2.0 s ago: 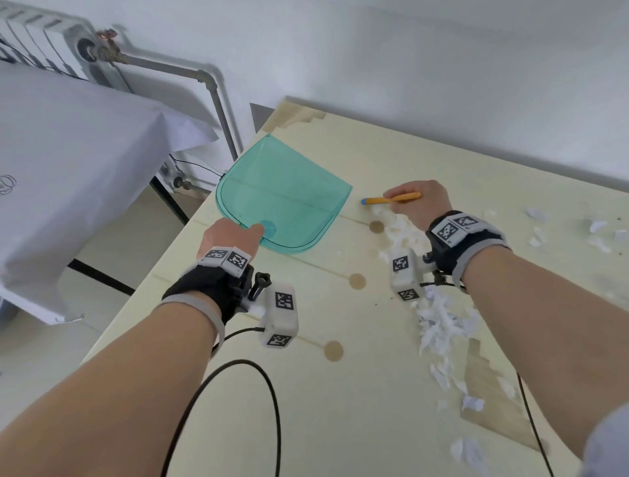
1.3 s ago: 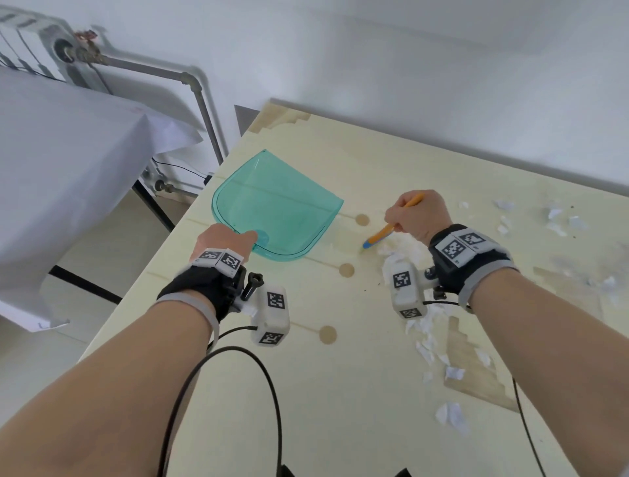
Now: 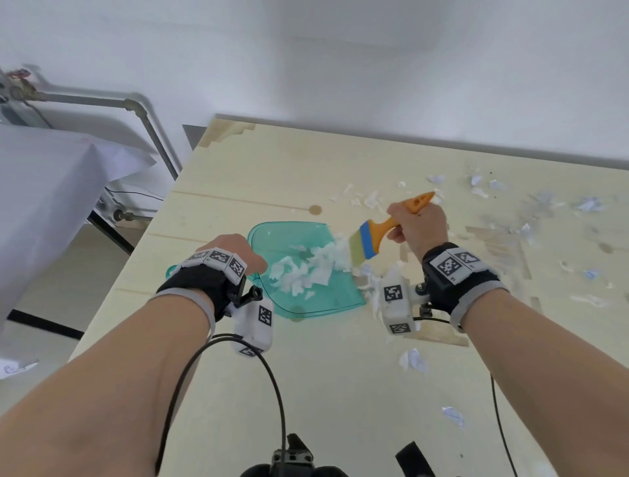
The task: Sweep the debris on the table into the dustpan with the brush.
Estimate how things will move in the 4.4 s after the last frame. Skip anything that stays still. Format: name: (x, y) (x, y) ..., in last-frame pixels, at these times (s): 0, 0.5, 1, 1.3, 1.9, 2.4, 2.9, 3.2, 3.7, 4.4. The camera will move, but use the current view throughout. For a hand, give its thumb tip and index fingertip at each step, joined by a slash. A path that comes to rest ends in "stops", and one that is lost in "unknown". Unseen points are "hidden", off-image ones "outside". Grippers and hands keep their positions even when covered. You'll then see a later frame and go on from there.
translucent green dustpan: (298, 269) (303, 281) (293, 277) (295, 278) (300, 290) (311, 307) (320, 309) (311, 293) (310, 272) (209, 268)
orange and blue brush: (380, 231) (381, 263) (370, 236) (378, 239) (406, 274) (458, 271) (385, 293) (425, 257) (404, 230) (320, 269)
pile of white paper scraps: (319, 268) (321, 283) (291, 288) (291, 288) (291, 288) (291, 288) (291, 288) (291, 288) (322, 297) (217, 272)
left hand: (256, 264)/(245, 268) (261, 278)/(246, 280) (253, 279)/(238, 283) (256, 282)/(241, 288) (258, 294)/(241, 299) (266, 313)/(249, 315) (281, 320)/(264, 323) (273, 306)/(256, 312) (272, 293)/(258, 305) (187, 294)/(184, 312)
right hand: (391, 207)/(389, 221) (387, 238)/(387, 253) (371, 231)/(366, 232) (387, 217)/(385, 231) (410, 244)/(414, 264) (453, 269)/(453, 282) (400, 272)/(395, 281) (424, 255)/(418, 252) (421, 214)/(420, 219) (325, 256)/(324, 257)

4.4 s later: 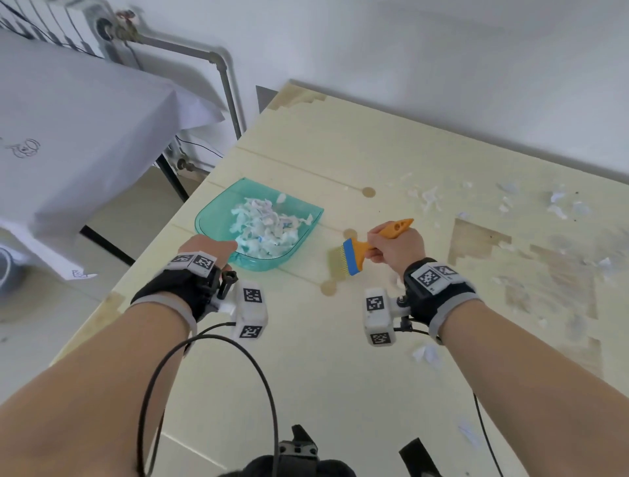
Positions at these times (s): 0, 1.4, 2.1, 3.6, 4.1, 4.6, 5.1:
translucent green dustpan: (255, 225) (234, 216) stops
orange and blue brush: (363, 250) (332, 246) (365, 212) (421, 184) (403, 163) (411, 154) (427, 139)
pile of white paper scraps: (265, 227) (255, 207) stops
left hand: (233, 243)/(227, 258) (289, 246)/(283, 241) (288, 243)/(279, 239) (326, 180)/(328, 187) (334, 174)/(335, 181) (344, 173)/(345, 181) (352, 172)/(354, 179)
right hand: (371, 238)/(370, 239) (340, 235)/(340, 235) (374, 201)/(371, 202) (433, 175)/(425, 179) (412, 158)/(405, 156) (423, 148)/(418, 149) (435, 141)/(434, 137)

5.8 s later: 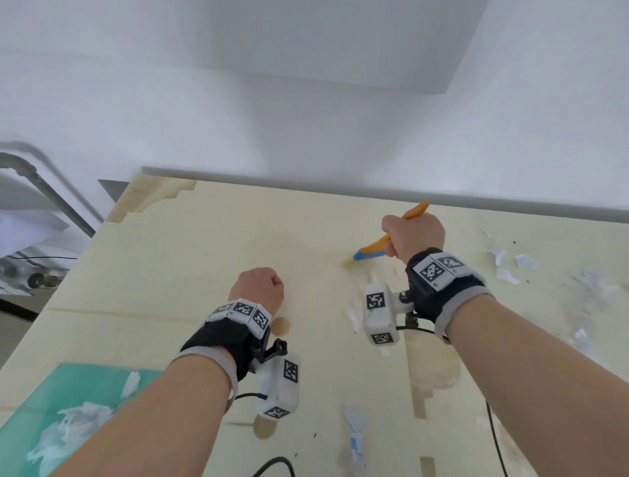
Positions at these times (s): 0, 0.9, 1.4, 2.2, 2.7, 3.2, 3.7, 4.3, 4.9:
orange and blue brush: (380, 245) (417, 240) (398, 190) (437, 246) (411, 262) (398, 280) (400, 328) (357, 389) (374, 435)
left hand: (271, 280)/(277, 285) (306, 274)/(312, 280) (295, 263)/(300, 269) (316, 283)/(321, 289) (302, 308)/(308, 313) (286, 327)/(292, 332) (266, 366)/(274, 370) (258, 397)/(267, 396) (240, 433)/(246, 429)
right hand: (390, 226)/(391, 238) (426, 218)/(435, 229) (402, 190)/(406, 191) (449, 241)/(454, 242) (421, 259)/(424, 261) (412, 274)/(413, 278) (416, 311)/(417, 318) (374, 369)/(374, 378) (385, 410)/(382, 422)

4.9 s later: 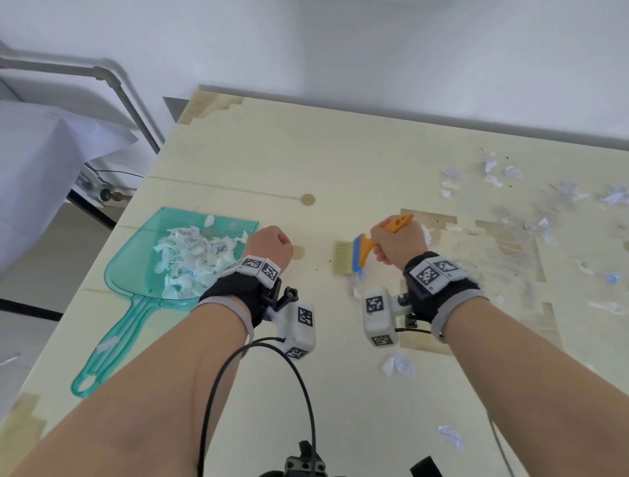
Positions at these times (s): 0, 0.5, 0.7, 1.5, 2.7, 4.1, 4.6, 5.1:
orange and blue brush: (369, 246) (373, 265) (378, 254) (392, 279) (326, 308) (414, 387) (435, 409) (455, 463)
left hand: (283, 242)/(286, 243) (281, 254)/(286, 257) (280, 262)/(284, 265) (278, 280)/(281, 282) (265, 310)/(267, 310) (304, 360)/(306, 358) (332, 387)/(335, 383) (346, 400)/(354, 416)
right hand: (378, 232)/(375, 238) (379, 248)/(380, 256) (386, 233)/(389, 242) (395, 259)/(403, 270) (338, 298)/(337, 299) (427, 375)/(422, 378) (449, 395)/(446, 397) (461, 440)/(459, 444)

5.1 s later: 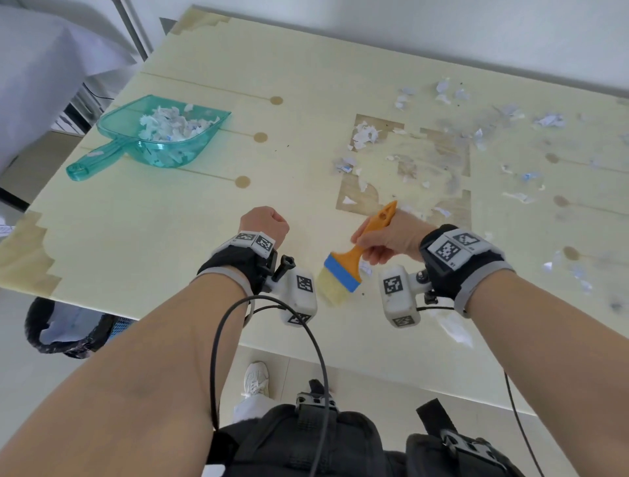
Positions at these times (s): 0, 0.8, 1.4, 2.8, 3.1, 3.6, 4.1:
orange and blue brush: (353, 259) (394, 242) (419, 254) (359, 184) (357, 155) (343, 143) (349, 134)
left hand: (279, 223)/(282, 227) (304, 232)/(307, 234) (325, 234)/(329, 237) (285, 186)/(290, 189) (276, 171)/(281, 173) (279, 157)/(281, 162) (283, 146)/(284, 151)
right hand: (359, 244)/(357, 244) (404, 231)/(398, 232) (427, 244)/(420, 243) (369, 174)/(364, 175) (366, 144)/(366, 145) (355, 136)/(353, 135) (357, 123)/(356, 128)

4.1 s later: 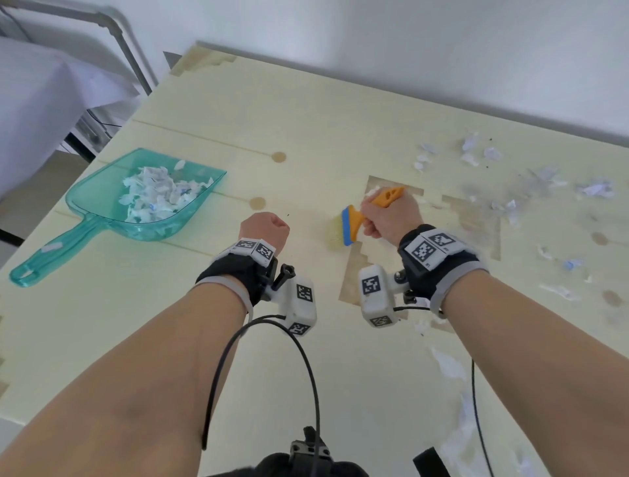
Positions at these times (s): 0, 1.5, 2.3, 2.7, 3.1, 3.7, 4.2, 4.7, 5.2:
orange and blue brush: (358, 219) (405, 159) (428, 165) (403, 181) (397, 189) (415, 230) (428, 241) (403, 264) (423, 296)
left hand: (280, 224)/(282, 227) (308, 199)/(311, 203) (323, 204)/(326, 209) (319, 210)/(325, 215) (311, 216)/(315, 221) (311, 226)/(315, 230) (317, 235)/(322, 239) (321, 253)/(326, 257) (325, 268)/(330, 272)
right hand: (368, 206)/(367, 215) (420, 150)/(420, 155) (443, 157)/(442, 161) (418, 172)/(418, 176) (409, 181)/(411, 185) (424, 212)/(427, 225) (443, 222)/(445, 236) (419, 252)/(420, 259) (435, 282)/(434, 288)

